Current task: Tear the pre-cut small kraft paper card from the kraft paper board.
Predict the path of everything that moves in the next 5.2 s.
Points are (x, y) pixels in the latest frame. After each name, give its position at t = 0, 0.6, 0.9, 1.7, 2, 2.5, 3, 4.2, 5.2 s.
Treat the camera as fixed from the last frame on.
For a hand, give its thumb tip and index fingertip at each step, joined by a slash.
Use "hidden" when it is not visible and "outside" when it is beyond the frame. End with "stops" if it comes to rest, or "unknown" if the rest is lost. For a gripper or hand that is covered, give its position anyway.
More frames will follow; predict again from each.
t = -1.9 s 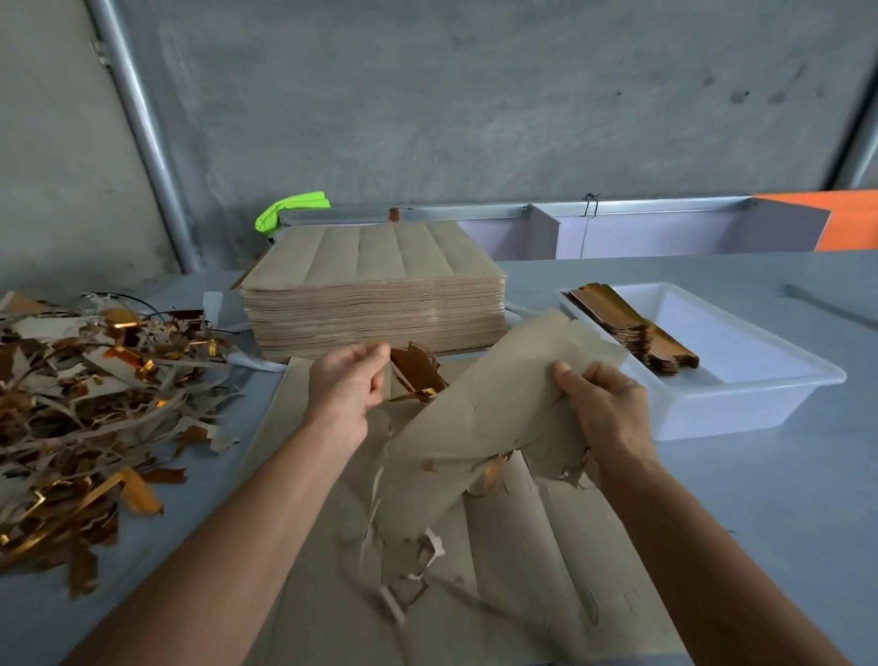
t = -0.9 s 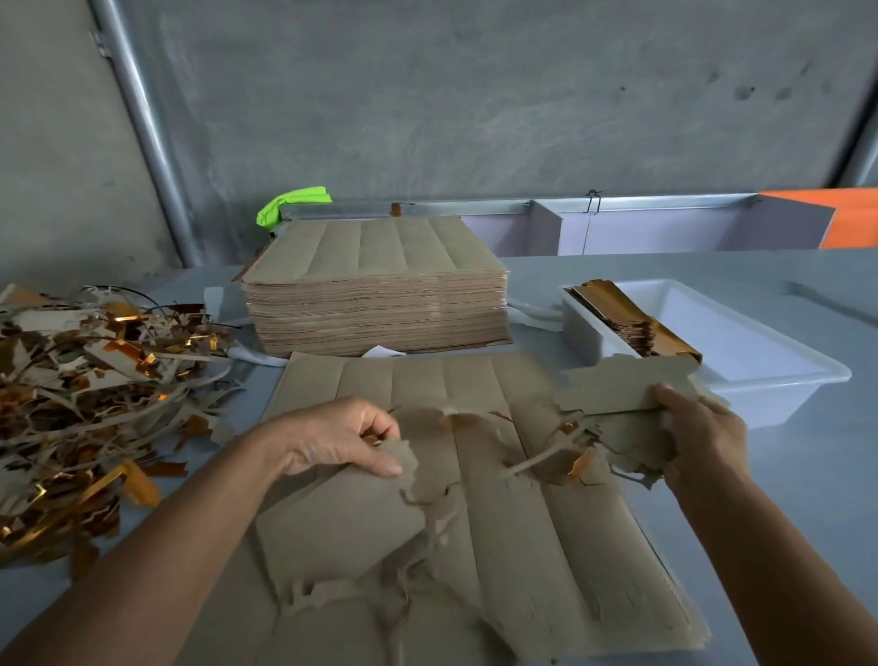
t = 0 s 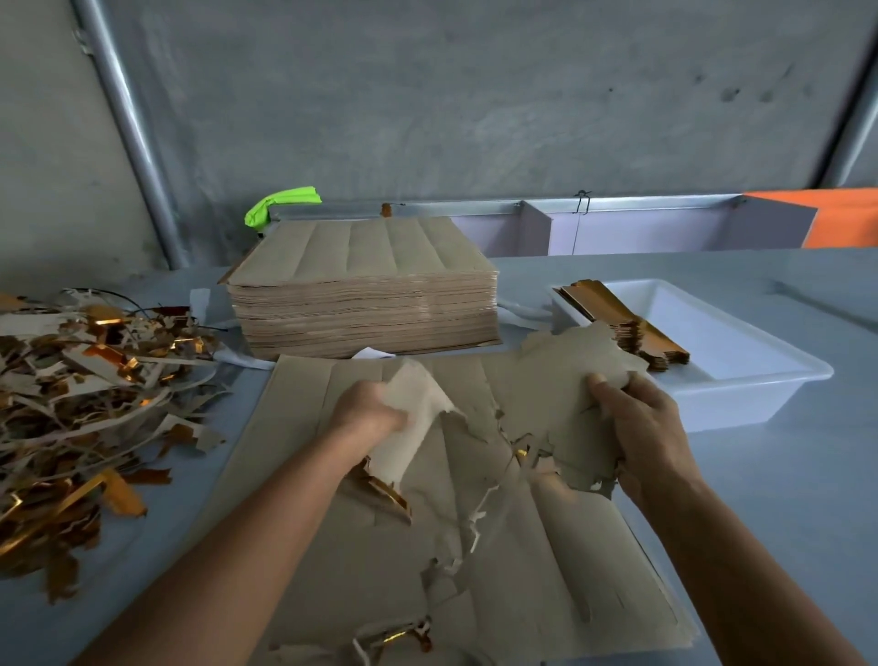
bunch of small gold-faced kraft cards: (569, 395) (547, 369) (595, 372) (526, 382) (511, 411) (483, 441) (501, 440) (496, 431) (442, 452)
torn kraft board remnant with scrap strips: (418, 481) (438, 505) (415, 501) (422, 509) (431, 521) (427, 545) (415, 522) (400, 539) (433, 551)
left hand: (413, 417)/(397, 402) (521, 471)/(483, 444) (440, 425)/(430, 451) (401, 351)/(407, 319) (432, 371)/(444, 343) (462, 365)/(436, 347) (332, 341)/(341, 349) (370, 477)/(359, 454) (410, 376)/(401, 380)
right hand: (593, 367)/(592, 367) (574, 346)/(572, 354) (627, 352)/(625, 358) (542, 355)/(539, 345) (497, 359)/(486, 354) (476, 412)/(472, 397) (506, 418)/(508, 410) (507, 400)/(518, 386) (430, 410)/(440, 399)

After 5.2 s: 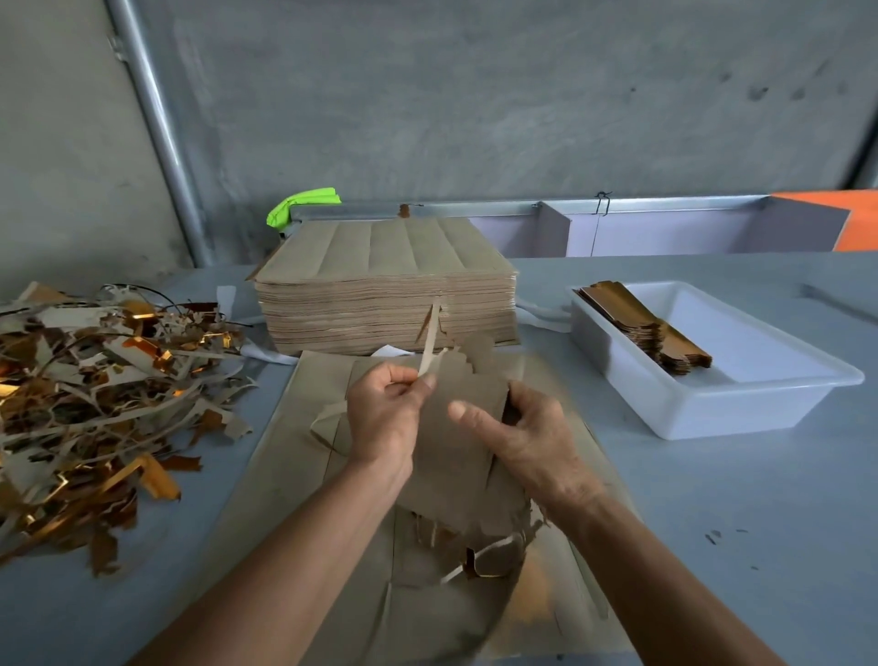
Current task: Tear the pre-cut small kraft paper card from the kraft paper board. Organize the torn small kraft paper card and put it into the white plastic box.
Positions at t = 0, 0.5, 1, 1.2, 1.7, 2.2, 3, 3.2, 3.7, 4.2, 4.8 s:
bunch of small gold-faced kraft cards: (464, 446) (590, 383) (576, 401) (575, 415) (554, 427) (510, 441) (516, 449) (515, 453) (511, 446) (531, 452) (510, 476)
torn kraft board remnant with scrap strips: (453, 542) (441, 517) (435, 565) (426, 505) (352, 434) (343, 441) stops
left hand: (432, 373)/(423, 376) (304, 346)/(303, 342) (488, 553)/(462, 426) (463, 541)/(456, 531) (314, 440)/(319, 429) (497, 368)/(455, 382) (501, 478)/(486, 440) (483, 471)/(462, 433) (518, 493)/(487, 457) (489, 461)/(517, 428) (489, 484)/(466, 440)
right hand: (452, 405)/(462, 395) (607, 358)/(609, 364) (598, 375)/(602, 380) (591, 384)/(590, 387) (563, 398)/(573, 373) (517, 427)/(515, 403) (521, 483)/(543, 427) (521, 486)/(542, 433) (507, 482)/(521, 441) (595, 405)/(604, 373) (555, 409)/(548, 432)

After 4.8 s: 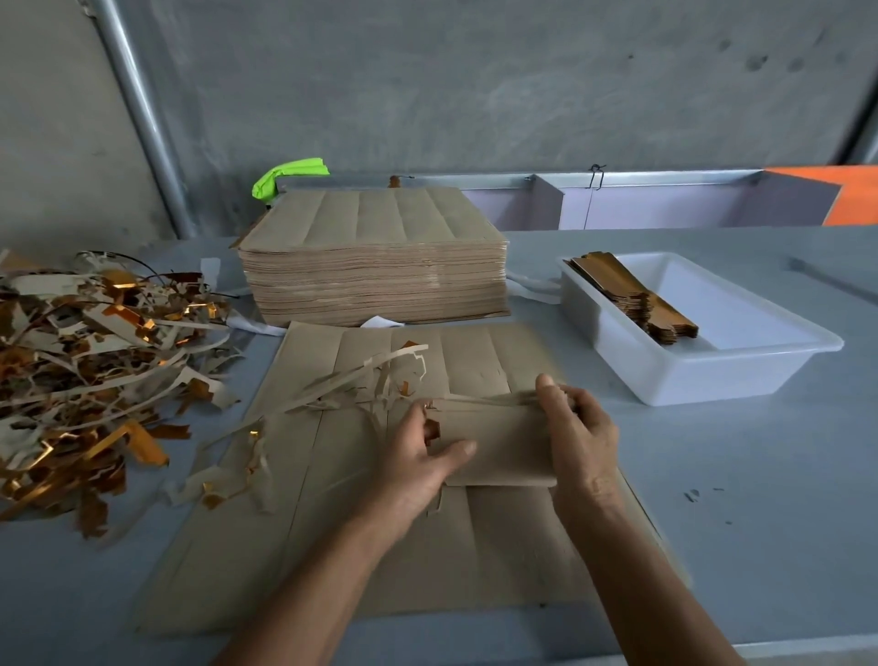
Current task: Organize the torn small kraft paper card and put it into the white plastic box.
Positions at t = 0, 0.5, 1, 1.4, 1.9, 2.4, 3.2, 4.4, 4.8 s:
bunch of small gold-faced kraft cards: (497, 439) (488, 405) (533, 429) (530, 428) (557, 412) (583, 409) (489, 414) (502, 405) (551, 396)
left hand: (476, 447)/(454, 406) (458, 412)/(458, 410) (456, 455)/(473, 458) (435, 434)/(456, 440) (438, 436)/(455, 451) (393, 430)/(409, 450) (485, 414)/(485, 399) (463, 452)/(464, 425) (444, 451)/(446, 457)
right hand: (541, 374)/(534, 396) (531, 375)/(526, 406) (533, 420)/(541, 404) (538, 422)/(536, 397) (560, 413)/(563, 397) (590, 404)/(594, 394) (495, 426)/(485, 404) (514, 397)/(509, 385) (563, 389)/(567, 379)

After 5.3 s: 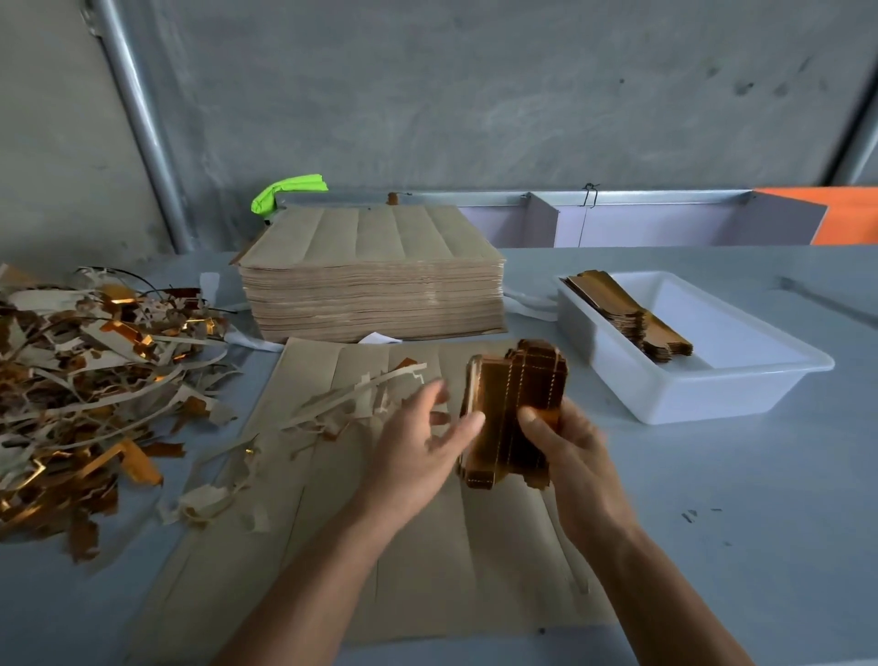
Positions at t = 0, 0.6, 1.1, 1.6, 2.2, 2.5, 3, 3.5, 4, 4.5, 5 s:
bunch of small gold-faced kraft cards: (512, 412) (507, 416) (580, 367) (695, 313) (711, 318) (702, 322) (689, 310) (661, 319) (652, 316) stops
left hand: (475, 412)/(461, 377) (479, 423)/(494, 427) (555, 364)/(572, 365) (689, 324)/(679, 300) (716, 344)/(722, 316) (711, 337)/(702, 319) (719, 335)/(725, 306) (703, 336)/(698, 317) (700, 342)/(694, 322) (672, 337)/(678, 323) (669, 341)/(679, 329)
right hand: (523, 412)/(507, 396) (533, 423)/(521, 411) (612, 370)/(620, 344) (722, 328)/(736, 309) (736, 333)/(745, 315) (729, 333)/(738, 316) (728, 327)/(724, 307) (697, 329)/(685, 315) (684, 330)/(677, 329) (649, 333)/(662, 334) (642, 331)/(665, 343)

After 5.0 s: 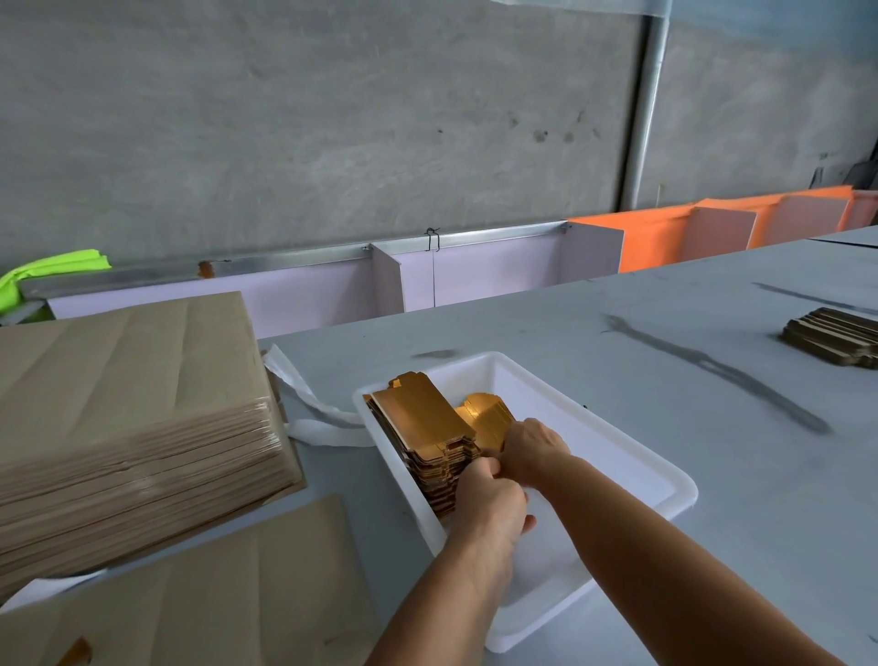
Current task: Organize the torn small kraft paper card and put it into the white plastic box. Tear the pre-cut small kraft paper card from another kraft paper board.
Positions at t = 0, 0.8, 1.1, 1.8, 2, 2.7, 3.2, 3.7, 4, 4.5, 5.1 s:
bunch of small gold-faced kraft cards: (487, 423) (506, 420) stops
torn kraft board remnant with scrap strips: (75, 652) (75, 652) (75, 652) outside outside hidden hidden hidden hidden hidden hidden
left hand: (505, 484)/(515, 457) (375, 633)/(395, 552) outside outside outside unknown
right hand: (479, 447)/(509, 455) (490, 454)/(492, 471) outside outside outside outside outside outside outside outside outside

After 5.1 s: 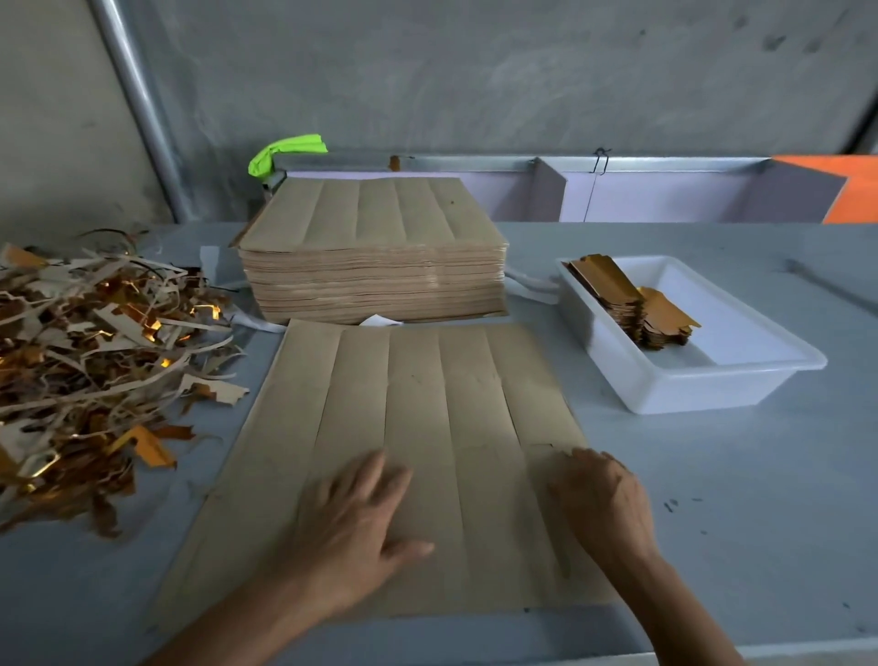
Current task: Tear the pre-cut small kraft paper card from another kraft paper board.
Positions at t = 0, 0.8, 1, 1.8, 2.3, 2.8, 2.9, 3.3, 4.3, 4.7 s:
whole pre-cut kraft paper board: (414, 450) (414, 450) (414, 450) (406, 456) (406, 451) (401, 436) (401, 437) (415, 445) (410, 440) (400, 429)
single small kraft card: hidden hidden hidden (537, 468) (541, 447) (527, 451) (538, 455) (593, 494) (572, 482) (552, 475)
left hand: (431, 532)/(408, 453) (448, 542)/(419, 468) (568, 647)/(540, 563) (523, 464)/(534, 477) (538, 444)/(555, 456) (528, 451)/(552, 460) (522, 454)/(533, 471) (407, 406)/(421, 390) (533, 431)/(535, 403) (495, 403)/(502, 419)
right hand: (562, 476)/(562, 471) (618, 524)/(627, 490) (603, 536)/(602, 505) (628, 486)/(624, 481) (528, 454)/(524, 436) (522, 424)/(554, 374) (539, 436)/(560, 374) (618, 520)/(614, 480) (587, 476)/(574, 464) (588, 482)/(582, 492)

